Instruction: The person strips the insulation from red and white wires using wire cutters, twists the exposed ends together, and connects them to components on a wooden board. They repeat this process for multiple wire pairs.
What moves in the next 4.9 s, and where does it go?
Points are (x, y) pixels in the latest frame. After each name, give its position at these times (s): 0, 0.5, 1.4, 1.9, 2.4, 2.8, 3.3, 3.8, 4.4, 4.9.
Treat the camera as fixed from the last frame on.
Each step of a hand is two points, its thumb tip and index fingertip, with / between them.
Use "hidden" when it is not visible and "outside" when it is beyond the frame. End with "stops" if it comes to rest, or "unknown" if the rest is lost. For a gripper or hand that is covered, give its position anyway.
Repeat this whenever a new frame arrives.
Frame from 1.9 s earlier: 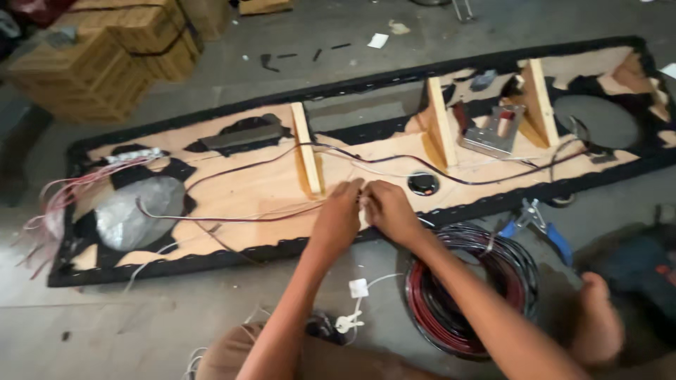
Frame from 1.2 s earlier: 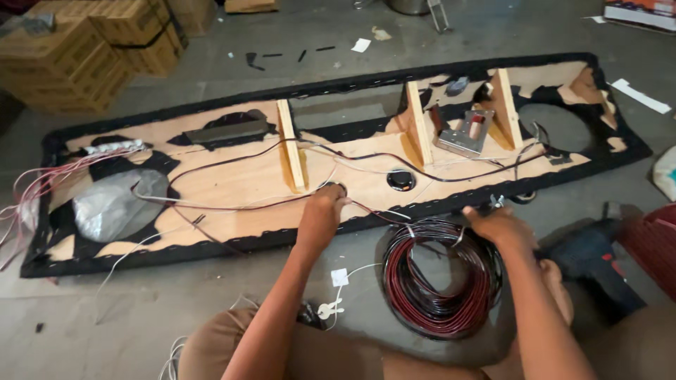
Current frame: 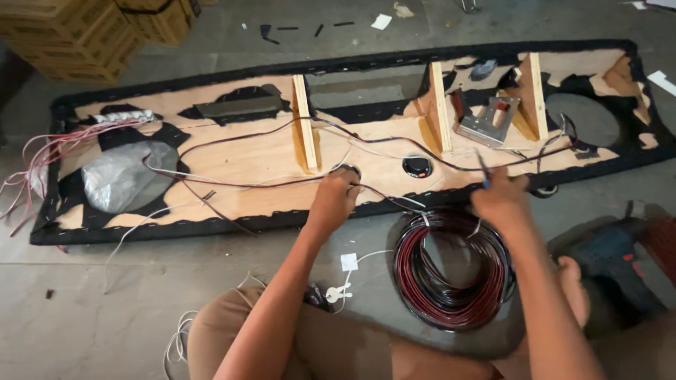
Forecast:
blue-handled wire cutters: (486, 176) (374, 227) (377, 224) (385, 220) (380, 223) stops
short red and black wire: (259, 186) (258, 183) (264, 182) (269, 182) (271, 182) (271, 182) (270, 182) (274, 180) (267, 182) (268, 181)
left hand: (363, 189)/(358, 185) (365, 189)/(360, 184) (363, 187)/(359, 180) (374, 190)/(369, 190) (370, 193)/(363, 196) (367, 196)/(360, 197) (366, 200)/(365, 203) (369, 190)/(371, 167) (371, 195)/(370, 195) (368, 192)/(370, 190)
right hand: (485, 192)/(500, 174) (364, 238)/(361, 235) (368, 231)/(367, 237) (373, 227)/(374, 232) (369, 223)/(364, 230) stops

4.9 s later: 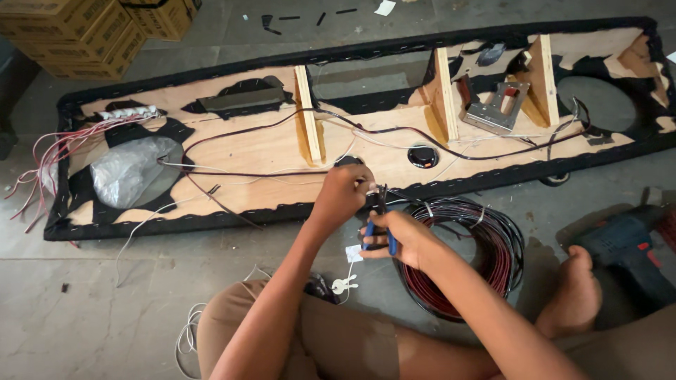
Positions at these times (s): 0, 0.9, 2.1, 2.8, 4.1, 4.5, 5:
short red and black wire: (266, 175) (276, 180) (280, 185) (241, 161) (221, 157) (197, 160) (219, 148)
left hand: (369, 185)/(370, 182) (369, 186)/(372, 189) (265, 176)/(261, 155) (246, 164)/(229, 174) (225, 161)/(225, 176) (206, 168)/(212, 181) (239, 175)/(234, 170)

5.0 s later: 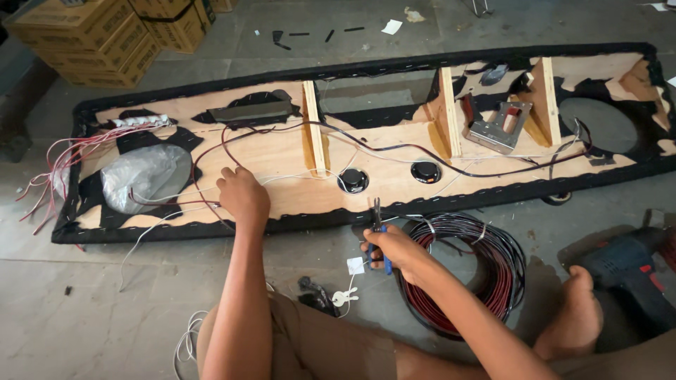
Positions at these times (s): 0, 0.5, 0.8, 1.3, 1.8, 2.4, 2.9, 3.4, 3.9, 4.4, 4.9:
blue-handled wire cutters: (377, 233) (376, 234) (406, 208) (466, 192) (453, 201) (461, 204) (463, 195) (446, 224) (439, 235) (605, 186) (359, 297)
coil of red and black cable: (462, 275) (462, 275) (462, 275) (462, 275) (462, 275) (462, 275) (462, 275) (465, 291) (464, 303) (586, 229) (223, 250)
long white wire: (270, 284) (270, 284) (270, 284) (270, 284) (270, 284) (270, 284) (270, 284) (303, 291) (337, 278) (288, 297) (340, 274)
short red and black wire: (229, 156) (239, 150) (246, 168) stops
left hand: (246, 182)/(241, 177) (249, 172)/(232, 164) (296, 164)/(277, 141) (355, 177)/(361, 156) (358, 180)/(358, 177) (341, 174)/(347, 158) (418, 226)/(415, 213) (381, 260)/(384, 254) (356, 210)/(350, 201) (375, 229)/(372, 231) (448, 304)/(443, 310)
right hand: (366, 232)/(366, 240) (365, 235)/(365, 242) (396, 208)/(389, 212) (456, 184)/(442, 189) (439, 198)/(435, 200) (448, 199)/(444, 199) (463, 207)/(466, 203) (458, 239)/(454, 225) (455, 266)/(438, 230) (580, 207)/(640, 180) (339, 296)/(367, 244)

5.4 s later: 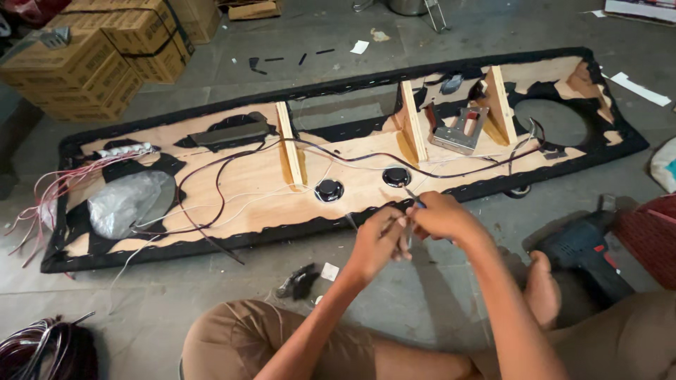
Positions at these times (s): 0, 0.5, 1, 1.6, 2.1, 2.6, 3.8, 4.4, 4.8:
blue-handled wire cutters: (416, 202) (453, 184) (523, 189) (538, 185) (416, 181) (496, 175) (468, 167) (452, 182) (461, 175)
long white wire: (364, 237) (427, 224) (391, 188) (364, 183) (340, 224) (361, 223) (368, 206) stops
black plastic scrap: (299, 282) (299, 282) (313, 239) (323, 248) stops
left hand: (403, 226)/(409, 231) (425, 246)/(425, 251) (323, 205)/(326, 214) (254, 186)/(235, 193) (392, 208)/(389, 203) (339, 189)/(331, 199) (355, 213)/(352, 216) (348, 205)/(345, 207) (351, 212)/(347, 211)
right hand: (407, 209)/(409, 214) (436, 184)/(441, 166) (525, 170)/(546, 162) (547, 169)/(563, 165) (394, 184)/(400, 173) (478, 162)/(485, 154) (467, 177)/(471, 159) (453, 190)/(456, 181) (459, 191)/(465, 181)

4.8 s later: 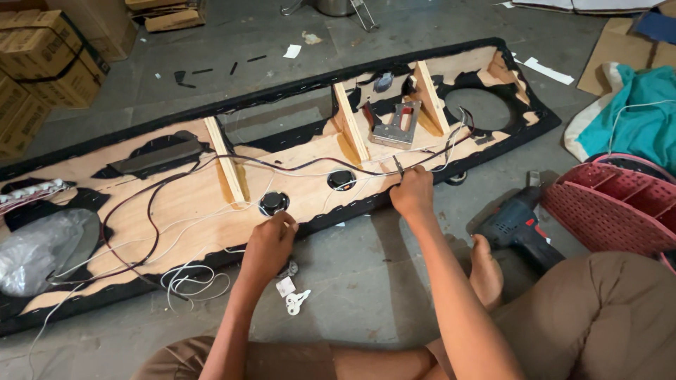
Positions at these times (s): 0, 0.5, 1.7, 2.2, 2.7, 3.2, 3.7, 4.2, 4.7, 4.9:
blue-handled wire cutters: (400, 170) (410, 164) (350, 214) (351, 208) (360, 205) stops
long white wire: (308, 222) (311, 221) (314, 216) (309, 219) (265, 225) (228, 231) (203, 241) (225, 239) stops
left hand: (294, 227)/(290, 226) (301, 229)/(298, 231) (312, 216)/(310, 213) (301, 223)/(294, 219) (198, 244)/(170, 247) (55, 286)/(39, 286) outside (15, 278)/(18, 278) (37, 275)/outside (51, 274)/(26, 279)
right hand: (400, 186)/(405, 175) (407, 178)/(415, 168) (340, 215)/(323, 205) (338, 208)/(328, 198) (342, 198)/(338, 195) (348, 208)/(337, 196) (343, 203)/(339, 199) stops

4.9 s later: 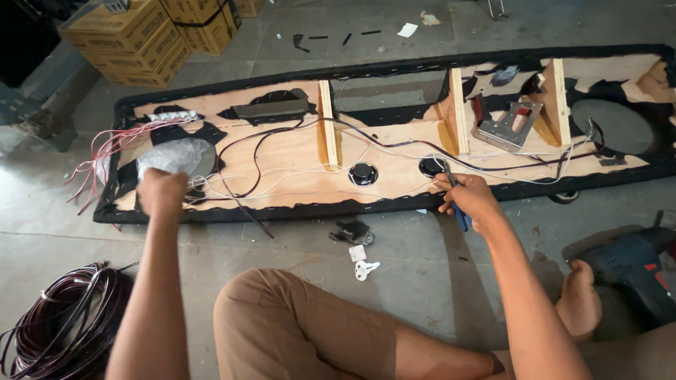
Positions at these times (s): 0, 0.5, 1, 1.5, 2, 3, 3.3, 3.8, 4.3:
blue-handled wire cutters: (454, 194) (458, 199) (455, 197) (455, 199) (456, 199) (456, 199) (456, 200) (459, 172) (407, 184)
long white wire: (322, 190) (331, 200) (328, 186) (327, 186) (329, 194) (331, 203) (330, 204) (378, 187) (370, 197)
left hand: (182, 181)/(164, 180) (230, 191)/(212, 199) (213, 178)/(210, 179) (215, 175)/(215, 174) (209, 173)/(210, 162) (215, 186)/(185, 162) (218, 173)/(220, 165) (324, 174)/(328, 164) (361, 180)/(363, 179)
right hand: (437, 185)/(435, 183) (439, 185)/(437, 184) (437, 185)/(436, 184) (437, 186)/(435, 182) (445, 193)/(437, 182) (442, 189)/(437, 181) (444, 194)/(436, 182) (440, 179)/(440, 168) (386, 185)/(391, 182)

